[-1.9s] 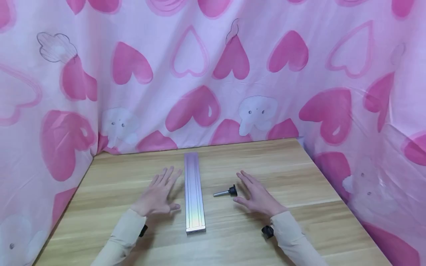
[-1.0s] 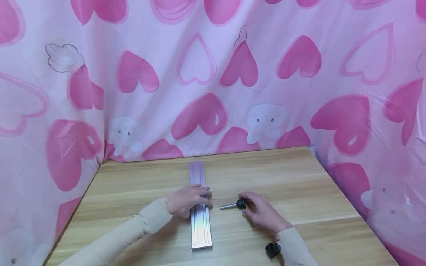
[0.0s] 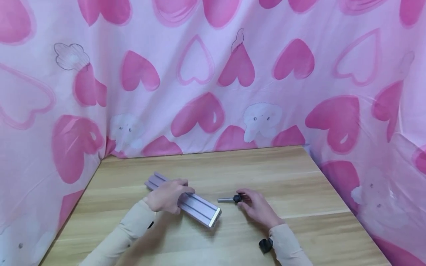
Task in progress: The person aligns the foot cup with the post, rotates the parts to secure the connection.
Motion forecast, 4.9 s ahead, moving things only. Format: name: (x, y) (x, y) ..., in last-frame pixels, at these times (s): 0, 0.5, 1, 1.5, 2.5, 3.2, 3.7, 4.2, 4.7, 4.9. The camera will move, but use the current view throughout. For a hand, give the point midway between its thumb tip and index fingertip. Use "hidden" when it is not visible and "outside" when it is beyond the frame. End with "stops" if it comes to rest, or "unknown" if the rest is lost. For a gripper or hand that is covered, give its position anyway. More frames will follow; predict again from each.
silver aluminum profile post: (183, 200) (165, 205) (159, 213) (161, 215) (159, 218) (159, 215) stops
black foot cup with threaded stem: (232, 199) (235, 201) (227, 206) stops
left hand: (186, 204) (177, 209) (170, 213) (173, 216) (171, 218) (170, 215) stops
right hand: (239, 200) (242, 203) (234, 207) (235, 207) (233, 207) (231, 209) (232, 205) stops

